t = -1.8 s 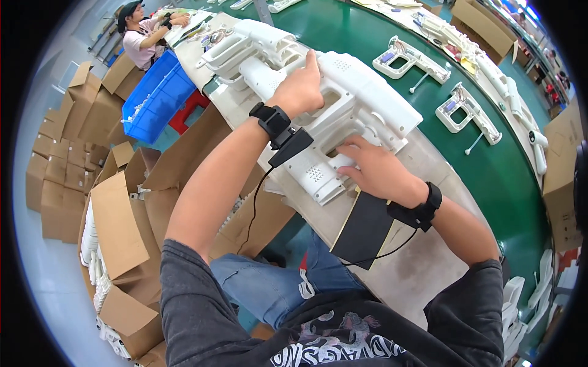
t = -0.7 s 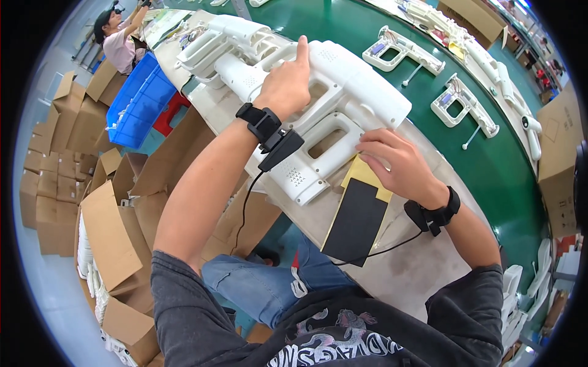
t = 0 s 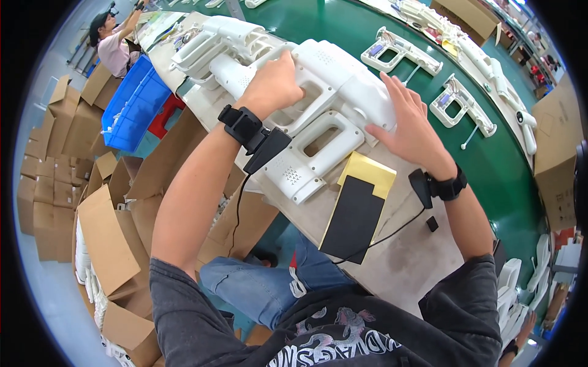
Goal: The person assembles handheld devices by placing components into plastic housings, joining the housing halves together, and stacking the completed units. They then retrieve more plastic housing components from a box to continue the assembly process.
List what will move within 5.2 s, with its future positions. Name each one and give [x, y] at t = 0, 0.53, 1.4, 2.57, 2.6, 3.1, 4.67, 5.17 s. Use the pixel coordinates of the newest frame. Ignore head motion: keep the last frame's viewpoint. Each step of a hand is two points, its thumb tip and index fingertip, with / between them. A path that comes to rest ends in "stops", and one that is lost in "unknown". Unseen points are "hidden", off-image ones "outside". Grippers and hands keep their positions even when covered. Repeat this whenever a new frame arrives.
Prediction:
stack of white housing shells: [333, 106] [314, 112] [320, 110] hidden hidden hidden hidden hidden
bunch of white housing shells: hidden hidden hidden [228, 196] [228, 196] [265, 192] [284, 194] [233, 169]
left hand: [299, 89]/[286, 64] [297, 80]/[281, 41] [302, 80]/[284, 36] [241, 218]/[226, 206] [245, 220]/[231, 209] [257, 229]/[251, 219] [259, 225]/[253, 221] [256, 221]/[251, 214]
right hand: [373, 130]/[384, 77] [365, 107]/[375, 77] [359, 117]/[381, 80] [214, 181]/[217, 183] [221, 181]/[223, 183] [259, 208]/[274, 194] [288, 205]/[292, 203] [237, 179]/[240, 179]

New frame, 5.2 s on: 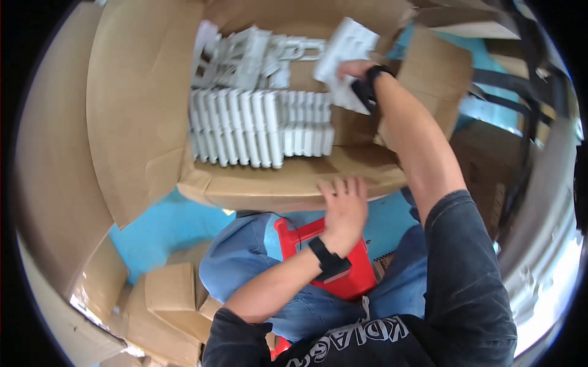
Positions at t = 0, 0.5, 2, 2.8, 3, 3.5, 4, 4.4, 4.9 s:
left hand: [357, 198]/[355, 177] [349, 115]/[352, 92] unknown
right hand: [337, 78]/[337, 79] outside/[505, 357] unknown

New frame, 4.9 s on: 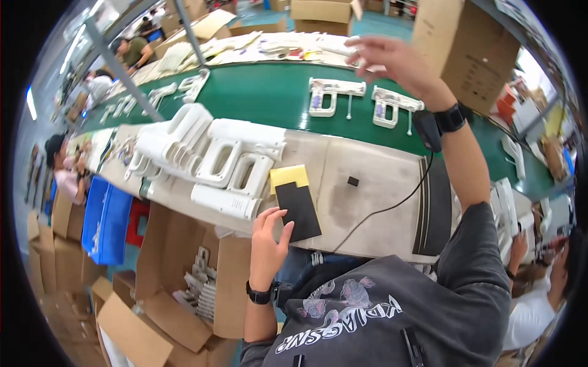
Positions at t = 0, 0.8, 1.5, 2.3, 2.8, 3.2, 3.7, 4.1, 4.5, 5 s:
black foam sheet with yellow backing: [296, 202] [296, 202] [295, 203] [330, 216] [329, 240] [326, 228] [327, 210] [312, 220] [301, 222] [311, 210]
white housing half with motor and wires: [395, 105] [401, 110] [396, 145] [376, 184] stops
small black foam pad: hidden hidden hidden hidden [345, 227] [381, 173] stops
small black foam pad: hidden hidden hidden hidden hidden [323, 202] [342, 203] [355, 195] [354, 197] [350, 197]
left hand: [294, 225]/[288, 213] [344, 203]/[344, 179] [299, 222]/[284, 207] [330, 226]/[328, 202] [334, 253]/[336, 240] [325, 235]/[327, 212] [327, 236]/[332, 218] [308, 241]/[313, 223] [304, 222]/[299, 203] [308, 202]/[297, 180]
right hand: [361, 49]/[346, 46] [398, 131]/[397, 128] [387, 187]/[387, 181] [371, 217]/[370, 205] [357, 235]/[350, 226] [381, 178]/[382, 169] [345, 213]/[346, 201] [358, 212]/[354, 197] [355, 207]/[355, 191] [364, 201]/[365, 188]

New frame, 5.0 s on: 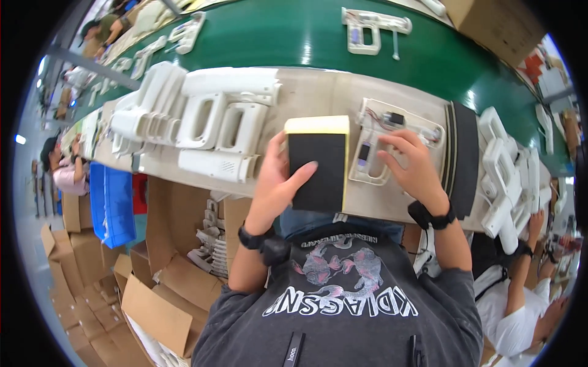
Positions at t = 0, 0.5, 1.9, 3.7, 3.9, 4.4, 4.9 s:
black foam sheet with yellow backing: [318, 163] [320, 151] stops
white housing half with motor and wires: [393, 133] [393, 133] [396, 135] [564, 160] [560, 158] [534, 179] hidden
white housing half with motor and wires: [372, 28] [372, 28] [372, 28] [392, 32] [389, 28] [385, 23] [417, 71]
white housing cover: hidden hidden [398, 126] [565, 155] [561, 154] [536, 176] hidden
left hand: [313, 161]/[298, 131] [222, 119]/[190, 96] [377, 122]/[383, 94] [399, 53]/[362, 23] [387, 46]/[354, 18] [384, 47]/[346, 14] [411, 109]/[379, 46]
right hand: [383, 156]/[384, 139] [394, 166]/[391, 152] [433, 152]/[437, 117] [569, 195]/[561, 183] [566, 174]/[558, 169] [540, 191]/[534, 192] [550, 208]/[551, 206]

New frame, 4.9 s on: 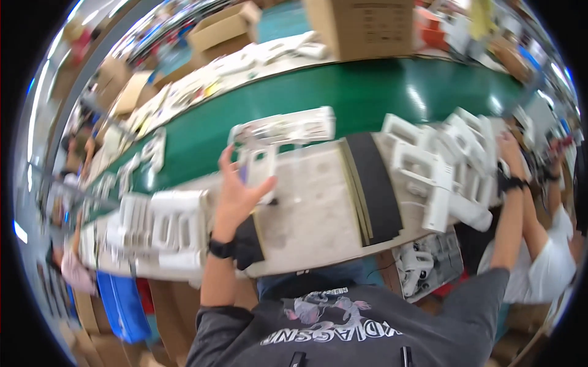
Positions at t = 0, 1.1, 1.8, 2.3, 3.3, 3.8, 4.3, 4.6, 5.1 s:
black foam sheet with yellow backing: [248, 240] [248, 240] [248, 240] [248, 240] [248, 240] [248, 240] [246, 234] [243, 250] [250, 262]
white housing half with motor and wires: [274, 142] [259, 206] [285, 204] stops
small black foam pad: hidden [311, 227] [297, 241] [282, 242] [294, 186] [287, 190] [282, 192] stops
left hand: [275, 179]/[235, 145] [273, 237]/[229, 215] [291, 245]/[288, 228] [277, 244]/[273, 240] [276, 283]/[273, 279] [244, 301]/[244, 299] [246, 231]/[226, 224] [242, 255]/[240, 243] [255, 272]/[250, 255]
right hand: [506, 141]/[508, 137] [318, 228]/[315, 221] [310, 235]/[304, 233] [293, 235]/[293, 233] [298, 189]/[299, 178] [292, 191]/[288, 178] [288, 250]/[282, 244] [273, 245]/[266, 239] [267, 263]/[259, 253]

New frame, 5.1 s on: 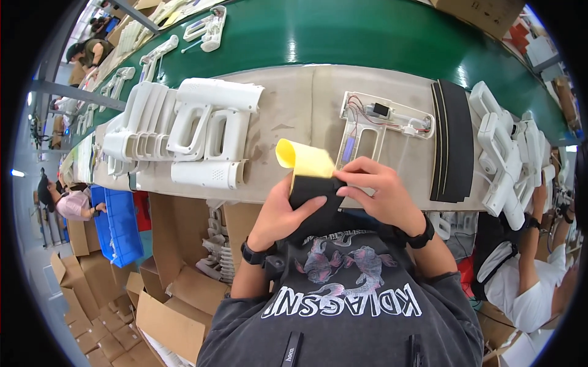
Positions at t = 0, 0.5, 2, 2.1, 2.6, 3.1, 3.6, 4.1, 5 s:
black foam sheet with yellow backing: [312, 183] [289, 144] [297, 140] stops
white housing half with motor and wires: [379, 124] [379, 124] [379, 124] [379, 124] [379, 124] [379, 124] [377, 129] [377, 129] [389, 179]
white housing cover: hidden hidden hidden [191, 114] [346, 70] [381, 117] [379, 121] [379, 122] [399, 171]
small black foam pad: [338, 182] [350, 149] [351, 148] [351, 148] [351, 148] hidden hidden hidden hidden
left hand: [322, 200]/[319, 175] [291, 143]/[255, 120] [212, 128]/[184, 107] [210, 128]/[179, 105] [320, 116]/[284, 85] [360, 115]/[359, 79] [357, 123]/[360, 91] [357, 124]/[365, 91] [337, 122]/[343, 86]
right hand: [343, 192]/[338, 177] [365, 152]/[351, 140] [417, 163]/[412, 147] [409, 161]/[404, 146] [405, 134]/[420, 87] [423, 139]/[427, 104] [419, 142]/[420, 107] [416, 132]/[410, 108] [435, 210]/[415, 205]

